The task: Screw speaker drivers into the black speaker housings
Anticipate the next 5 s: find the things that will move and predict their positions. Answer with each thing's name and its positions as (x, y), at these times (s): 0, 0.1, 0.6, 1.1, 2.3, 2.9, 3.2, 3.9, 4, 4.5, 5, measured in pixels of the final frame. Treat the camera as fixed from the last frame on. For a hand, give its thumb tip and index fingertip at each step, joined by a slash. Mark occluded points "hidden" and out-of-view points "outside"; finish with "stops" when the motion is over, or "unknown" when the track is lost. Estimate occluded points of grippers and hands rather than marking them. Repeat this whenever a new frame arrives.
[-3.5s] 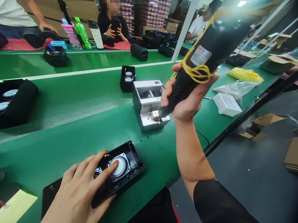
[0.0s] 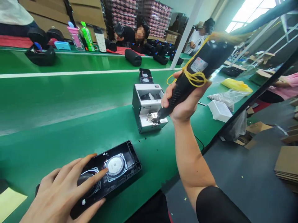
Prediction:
black speaker housing with two drivers: (93, 180) (94, 180) (100, 180) (107, 174) (107, 173) (106, 172) (106, 172) (99, 178) (102, 177) (102, 176) (105, 177)
black electric screwdriver with yellow bands: (196, 74) (195, 75) (195, 93) hidden (73, 126) (50, 141) (49, 139) (196, 76) (192, 78) (197, 85) hidden
left hand: (97, 195)/(108, 170) (97, 191)/(109, 170) (102, 194)/(114, 173) (106, 195)/(115, 172) (109, 191)/(115, 169) (108, 193)/(115, 169) (108, 194)/(115, 170) (110, 192)/(115, 173) (110, 191)/(116, 173) (84, 190)/(96, 169) (83, 186)/(94, 168)
right hand: (214, 78)/(174, 76) (218, 80)/(173, 76) (243, 74)/(183, 65) unknown

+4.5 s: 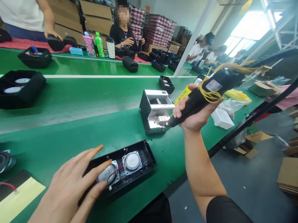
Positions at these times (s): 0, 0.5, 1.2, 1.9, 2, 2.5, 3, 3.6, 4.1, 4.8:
black electric screwdriver with yellow bands: (205, 94) (193, 100) (118, 111) (110, 118) (110, 119) (102, 133) (136, 119) (196, 90) (202, 95) (37, 122)
left hand: (99, 183)/(110, 164) (98, 180)/(106, 164) (105, 179)/(108, 165) (104, 180)/(108, 166) (103, 180)/(108, 165) (99, 179)/(108, 165) (100, 177)/(108, 165) (101, 177)/(106, 164) (91, 186)/(100, 169) (105, 181)/(89, 155)

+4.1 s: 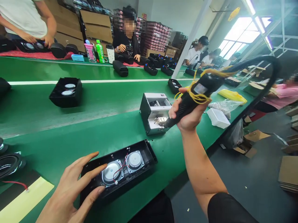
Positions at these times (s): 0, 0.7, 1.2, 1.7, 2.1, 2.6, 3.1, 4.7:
black speaker housing with two drivers: (119, 172) (119, 172) (116, 173) (115, 173) (119, 171) (119, 172) (118, 173) (120, 166)
black electric screwdriver with yellow bands: (195, 97) (72, 119) (71, 126) (71, 128) (64, 136) (64, 135) (196, 90) hidden
left hand: (97, 183)/(105, 167) (110, 179)/(94, 155) (111, 178)/(97, 165) (111, 178)/(95, 170) (109, 178)/(95, 168) (108, 177)/(95, 167) (99, 168)/(96, 153) (130, 163)/(135, 149)
right hand: (216, 95)/(180, 90) (93, 99)/(46, 114) (97, 127)/(55, 127) (99, 131)/(54, 132) (75, 134)/(52, 148) (70, 136)/(52, 144) (233, 87)/(179, 82) unknown

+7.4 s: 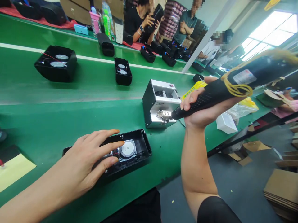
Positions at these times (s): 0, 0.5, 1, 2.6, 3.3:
black speaker housing with two drivers: (108, 156) (111, 155) (114, 154) (113, 154) (108, 153)
black electric screwdriver with yellow bands: (226, 88) (195, 114) (141, 159) hidden (232, 88)
left hand: (111, 159)/(124, 145) (113, 171)/(125, 149) (114, 171)/(124, 150) (116, 171)/(124, 150) (114, 165)/(125, 149)

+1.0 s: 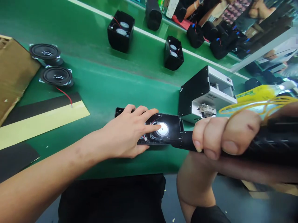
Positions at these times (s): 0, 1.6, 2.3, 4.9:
black electric screwdriver with yellow bands: (249, 139) hidden outside (221, 144)
left hand: (146, 143)/(159, 129) (149, 144)/(159, 129) (148, 138)/(160, 128) (139, 145)/(146, 132)

